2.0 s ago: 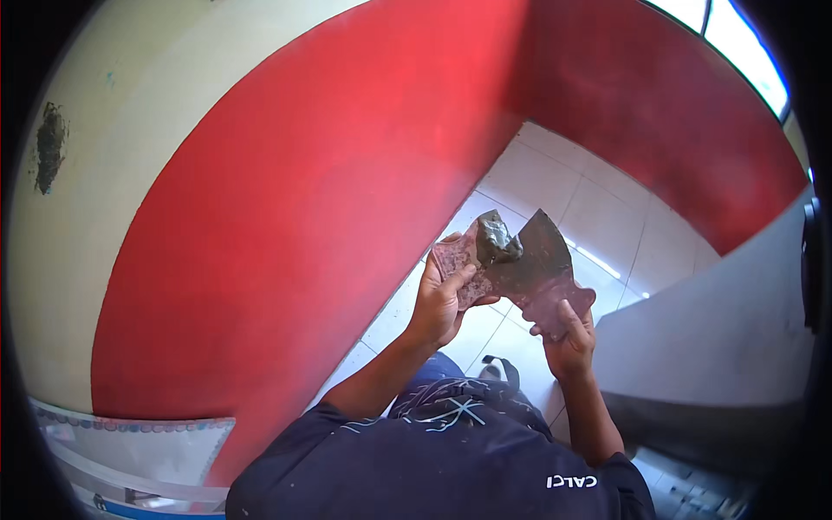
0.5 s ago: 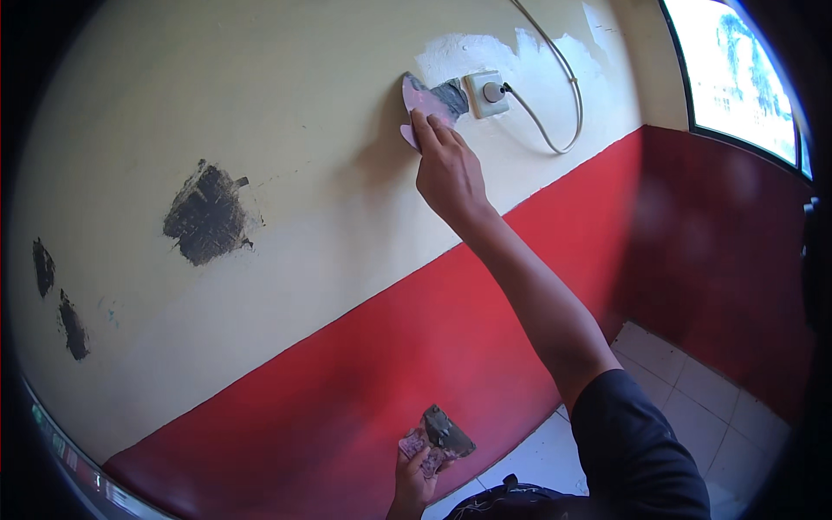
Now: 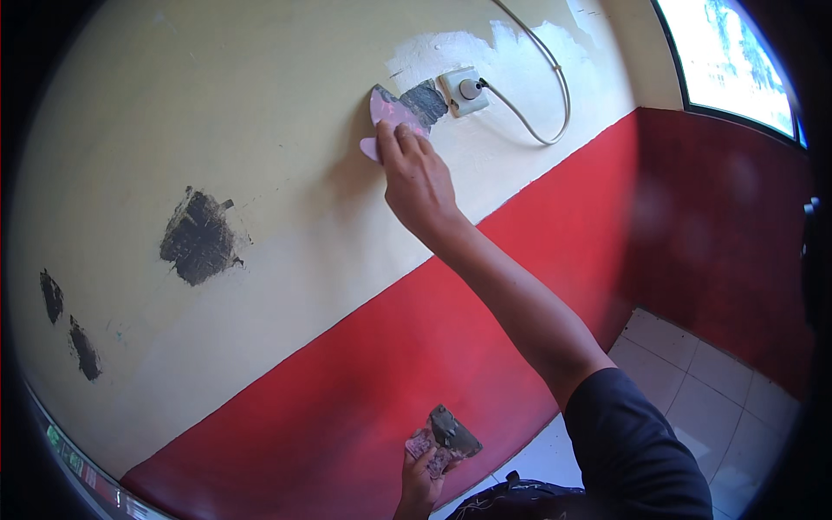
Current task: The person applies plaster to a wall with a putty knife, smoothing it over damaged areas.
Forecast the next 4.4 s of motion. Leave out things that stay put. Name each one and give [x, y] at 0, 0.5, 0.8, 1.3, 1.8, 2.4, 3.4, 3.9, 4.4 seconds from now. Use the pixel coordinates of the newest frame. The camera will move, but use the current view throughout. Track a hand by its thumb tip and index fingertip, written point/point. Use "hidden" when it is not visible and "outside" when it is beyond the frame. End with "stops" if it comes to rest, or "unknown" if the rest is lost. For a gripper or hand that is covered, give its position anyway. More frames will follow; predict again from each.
pink putty knife with gray edge: [393, 118] [421, 102] [399, 112] [398, 110] [399, 61] [426, 86] [430, 116] [410, 99] [451, 113]
right hand: [395, 155]/[393, 123] [415, 133]/[417, 113] [390, 148]/[390, 132] [400, 146]/[397, 123] [397, 98]/[398, 75] [410, 116]/[421, 96] [424, 151]/[431, 115] [419, 150]/[405, 101] [469, 155]/[457, 113]

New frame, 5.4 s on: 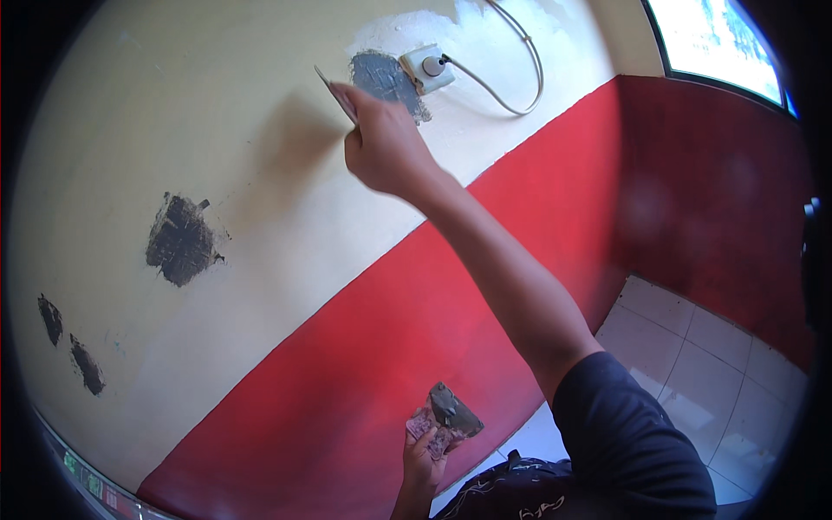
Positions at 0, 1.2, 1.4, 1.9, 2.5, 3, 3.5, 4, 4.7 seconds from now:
mottled pink putty knife: [445, 419] [441, 425] [466, 406] [572, 365] [568, 471] [650, 393] [708, 227] [709, 230] [687, 212]
pink putty knife with gray edge: [339, 97] [506, 319] [591, 336] [656, 319] [657, 378] [705, 296] [731, 213] [731, 200] [703, 121]
left hand: [433, 431]/[421, 408] [432, 436]/[420, 415] [457, 417]/[445, 395] [565, 376]/[552, 352] [558, 482]/[543, 459] [650, 400]/[626, 384] [708, 233]/[696, 217] [707, 236]/[694, 222] [688, 215]/[674, 206]
right hand: [361, 126]/[342, 96] [534, 330]/[521, 319] [617, 342]/[608, 336] [681, 326]/[666, 312] [673, 384]/[671, 383] [721, 296]/[710, 295] [742, 219]/[732, 212] [739, 205]/[736, 202] [714, 128]/[705, 123]

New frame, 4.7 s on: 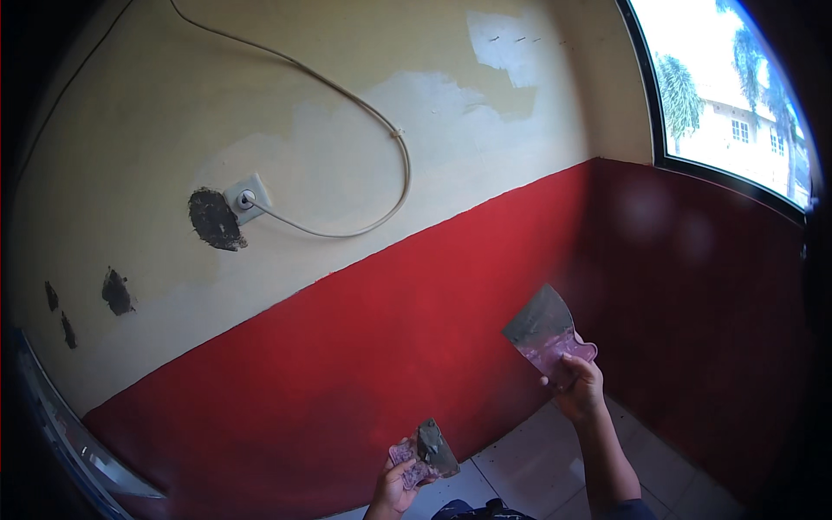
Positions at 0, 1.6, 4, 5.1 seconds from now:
mottled pink putty knife: [422, 455] [446, 378] hidden [457, 360]
pink putty knife with gray edge: [550, 337] [403, 72] [377, 75] [444, 131]
left hand: [410, 462]/[406, 440] [422, 384]/[417, 372] unknown
right hand: [568, 356]/[561, 339] [424, 87]/[409, 73] [395, 82]/[377, 75] [464, 140]/[451, 131]

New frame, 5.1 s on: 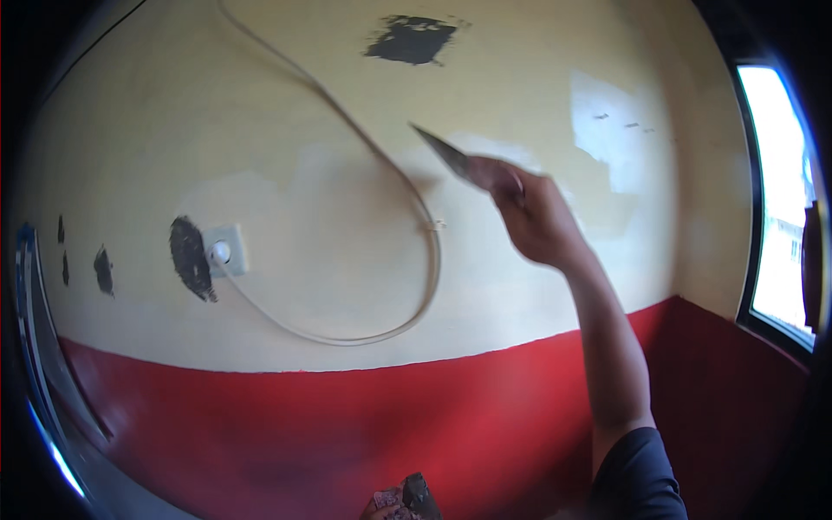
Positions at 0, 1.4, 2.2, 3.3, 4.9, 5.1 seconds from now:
mottled pink putty knife: [407, 500] outside hidden hidden [135, 518] [134, 484]
pink putty knife with gray edge: [460, 161] [650, 512] hidden hidden [186, 504] [170, 498]
left hand: [401, 490]/[398, 473] outside unknown
right hand: [498, 186]/[475, 163] [671, 510]/[654, 503] unknown

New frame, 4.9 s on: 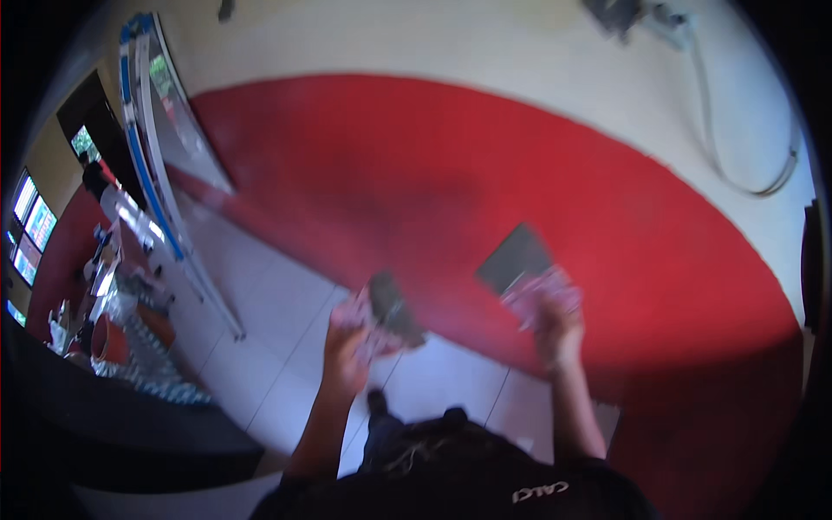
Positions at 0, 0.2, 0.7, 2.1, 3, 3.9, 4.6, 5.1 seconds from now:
mottled pink putty knife: [377, 318] [368, 239] [315, 232] [386, 237] [365, 249] [372, 267] stops
pink putty knife with gray edge: [528, 277] [478, 264] [366, 258] outside hidden outside hidden outside
left hand: [366, 330]/[361, 298] [356, 242]/[358, 218] [306, 224]/[328, 210] [372, 220]/[400, 214] [351, 238]/[376, 231] [357, 254]/[388, 243] stops
right hand: [548, 300]/[547, 282] [495, 285]/[497, 270] [363, 271]/[387, 255] outside outside outside unknown

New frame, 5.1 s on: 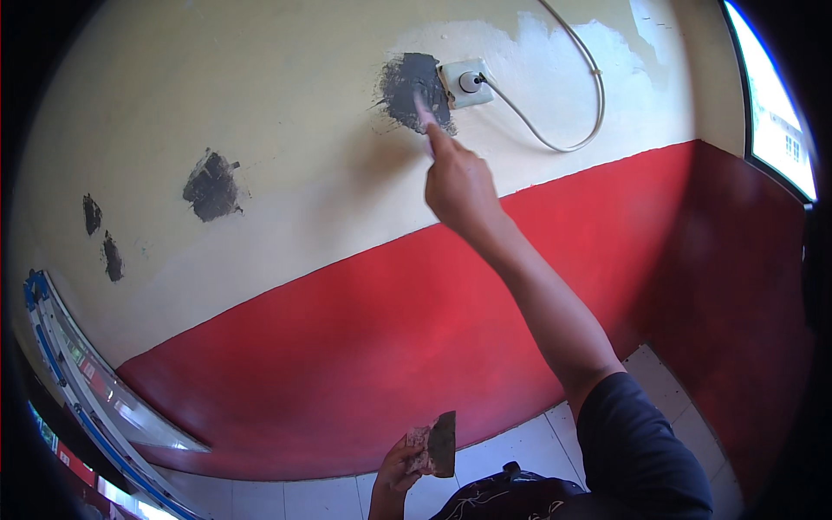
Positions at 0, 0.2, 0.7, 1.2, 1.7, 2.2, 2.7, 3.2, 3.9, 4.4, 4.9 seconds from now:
mottled pink putty knife: [434, 446] [422, 448] [400, 451] [396, 451] [396, 445] [386, 465] [378, 477] [371, 484] [377, 475] [349, 479] [333, 470]
pink putty knife with gray edge: [425, 114] [433, 96] [377, 102] [395, 89] [387, 84] [331, 121] [337, 105] [321, 136] [364, 92] [361, 87] [318, 115]
left hand: [417, 445]/[428, 427] [407, 450]/[419, 429] [386, 451]/[398, 431] [379, 451]/[393, 432] [379, 447]/[395, 427] [369, 466]/[384, 445] [360, 477]/[375, 457] [354, 485]/[370, 466] [359, 476]/[373, 456] [334, 480]/[347, 463] [319, 472]/[331, 454]
right hand: [439, 157]/[431, 135] [435, 133]/[436, 123] [379, 133]/[381, 121] [384, 109]/[392, 108] [371, 103]/[382, 101] [345, 144]/[346, 133] [325, 128]/[338, 125] [329, 152]/[330, 134] [346, 121]/[363, 101] [334, 115]/[357, 99] [316, 152]/[317, 125]

